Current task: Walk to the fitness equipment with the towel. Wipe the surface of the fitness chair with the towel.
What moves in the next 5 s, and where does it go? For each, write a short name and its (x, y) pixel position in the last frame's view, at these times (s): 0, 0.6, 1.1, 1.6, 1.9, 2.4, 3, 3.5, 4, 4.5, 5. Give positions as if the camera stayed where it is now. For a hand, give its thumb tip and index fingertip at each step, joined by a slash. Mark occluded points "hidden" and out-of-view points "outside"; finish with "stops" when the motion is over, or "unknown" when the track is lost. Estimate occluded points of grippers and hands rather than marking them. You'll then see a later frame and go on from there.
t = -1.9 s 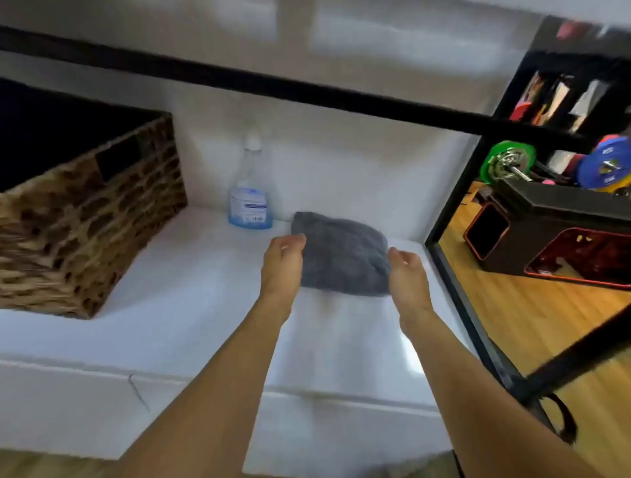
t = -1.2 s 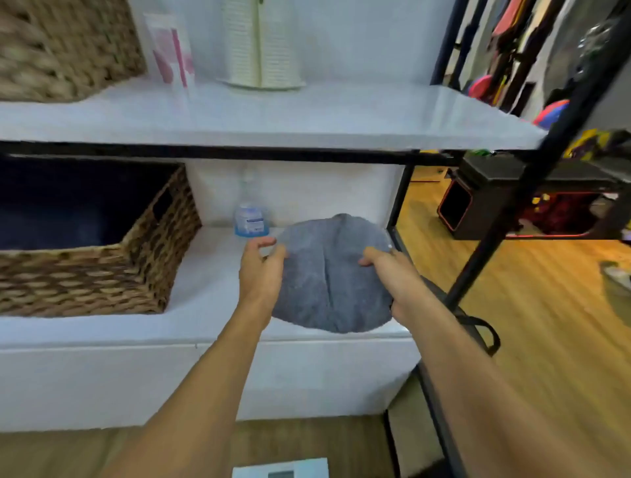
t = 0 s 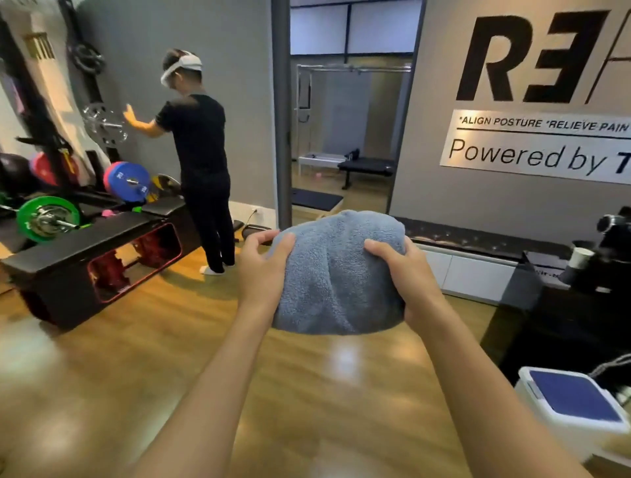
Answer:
gray towel: (339, 273) (334, 169) (328, 139) (340, 130) (343, 130) (357, 130) (360, 129) (361, 131) (357, 141) (347, 159) (347, 163)
left hand: (289, 231)/(279, 229) (317, 148)/(312, 148) (318, 126)/(315, 126) (333, 122)/(331, 121) (337, 123)/(336, 123) (352, 125)/(352, 125) (355, 125)/(354, 125) (356, 130)/(354, 130) (353, 146)/(353, 147) (340, 158)/(342, 160) (339, 160)/(340, 161)
right hand: (366, 237)/(370, 230) (349, 156)/(350, 152) (339, 130)/(340, 128) (348, 125)/(349, 124) (350, 125)/(350, 125) (363, 127)/(364, 127) (362, 124)/(364, 124) (363, 128)/(365, 127) (358, 140)/(358, 139) (346, 161)/(345, 160) (341, 163)/(344, 162)

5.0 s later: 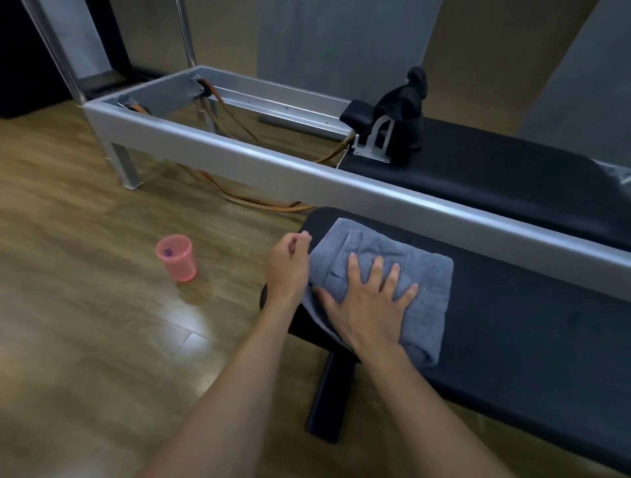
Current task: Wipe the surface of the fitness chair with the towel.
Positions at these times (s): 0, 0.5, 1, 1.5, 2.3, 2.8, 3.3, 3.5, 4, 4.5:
gray towel: (383, 288) (355, 238) (347, 263) (354, 316) (381, 248) (409, 338) (425, 259) (431, 258) (500, 358) (505, 310)
left hand: (304, 235)/(313, 243) (281, 222)/(294, 235) (277, 211)/(295, 226) (312, 219)/(309, 225) (333, 209)/(333, 217) (380, 231)/(373, 233) (368, 213)/(367, 218) (370, 216)/(370, 222) (422, 249)/(419, 237) (437, 245)/(433, 252)
right hand: (318, 287)/(356, 252) (307, 239)/(333, 214) (310, 244)/(335, 219) (311, 311)/(335, 276) (344, 243)/(371, 215) (370, 325)/(399, 293) (401, 239)/(423, 225) (406, 238)/(431, 225) (465, 342)/(495, 311) (475, 286)/(497, 264)

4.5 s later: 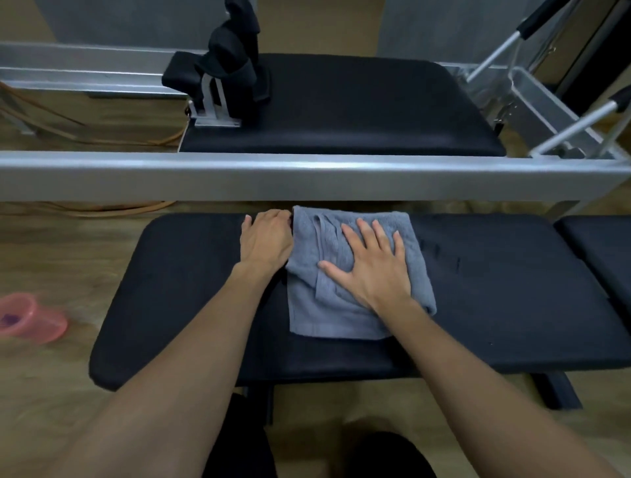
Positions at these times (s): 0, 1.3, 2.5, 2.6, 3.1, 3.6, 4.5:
gray towel: (358, 271) (410, 241) (465, 236) (468, 233) (488, 255) (535, 288) (583, 310)
left hand: (287, 224)/(288, 229) (342, 218)/(339, 225) (389, 212)/(387, 215) (391, 213)/(388, 216) (403, 241)/(398, 220) (460, 223)/(454, 210) (484, 237)/(481, 213)
right hand: (324, 260)/(347, 224) (386, 225)/(399, 201) (446, 219)/(454, 200) (447, 215)/(455, 199) (475, 251)/(475, 225) (521, 275)/(522, 248) (582, 307)/(576, 278)

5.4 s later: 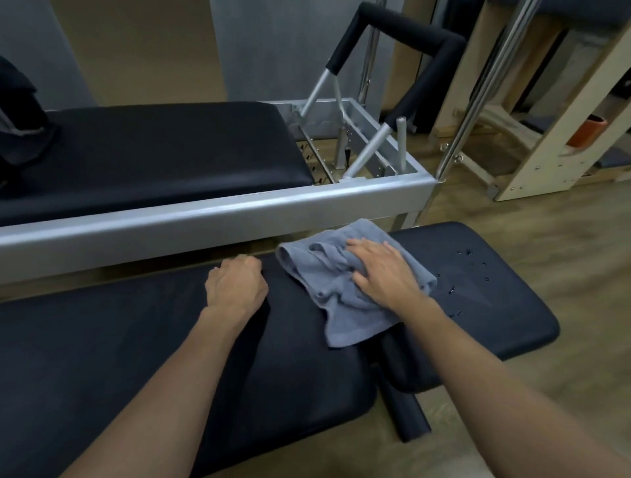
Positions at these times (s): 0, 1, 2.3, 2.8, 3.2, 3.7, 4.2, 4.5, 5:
gray towel: (355, 281) (440, 342) (467, 290) (459, 261) (517, 318) (456, 247) (401, 278) (406, 295) (427, 311)
left hand: (248, 274)/(255, 273) (339, 259)/(338, 256) (387, 235)/(377, 238) (391, 234)/(377, 239) (392, 240)/(371, 243) (385, 236)/(370, 235) (358, 232)/(345, 221) (362, 244)/(354, 243) (415, 266)/(394, 255)
right hand: (354, 273)/(347, 250) (410, 335)/(416, 306) (438, 268)/(436, 248) (439, 248)/(438, 228) (503, 308)/(499, 286) (434, 226)/(438, 216) (355, 259)/(363, 237) (370, 286)/(371, 259) (445, 255)/(452, 231)

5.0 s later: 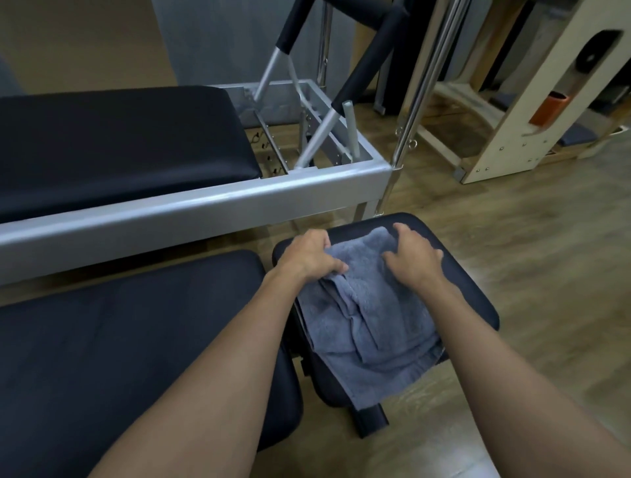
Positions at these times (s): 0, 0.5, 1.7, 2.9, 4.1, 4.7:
gray towel: (367, 313) (382, 274) (372, 310) (449, 319) (377, 321) (240, 364)
left hand: (350, 268)/(329, 256) (401, 334)/(399, 299) (291, 240)/(293, 240) (317, 231)/(313, 252) (256, 247)/(261, 233) (160, 293)/(172, 282)
right hand: (388, 252)/(396, 225) (484, 272)/(452, 264) (311, 322)/(322, 288) (411, 319)/(420, 285) (337, 307)/(344, 283) (160, 388)/(208, 342)

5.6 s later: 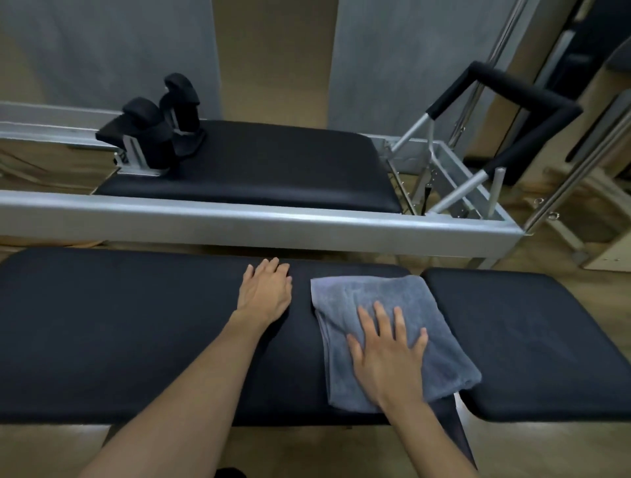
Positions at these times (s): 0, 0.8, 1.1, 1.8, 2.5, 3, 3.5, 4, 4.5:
gray towel: (389, 339) (360, 325) (353, 274) (291, 378) (274, 290) (213, 365) (209, 263) (162, 316) (94, 352)
left hand: (287, 275)/(284, 262) (253, 269)/(256, 272) (234, 276)/(233, 272) (204, 302)/(210, 289) (173, 268)/(178, 256) (151, 254)/(158, 251) (95, 244)/(99, 254) (89, 258)/(95, 248) (70, 244)/(83, 252)
right hand: (352, 335)/(361, 324) (320, 314)/(332, 287) (319, 259)/(329, 252) (237, 380)/(263, 342) (232, 289)/(250, 265) (152, 370)/(192, 339) (162, 247)/(188, 245) (105, 320)/(143, 292) (24, 349)/(81, 319)

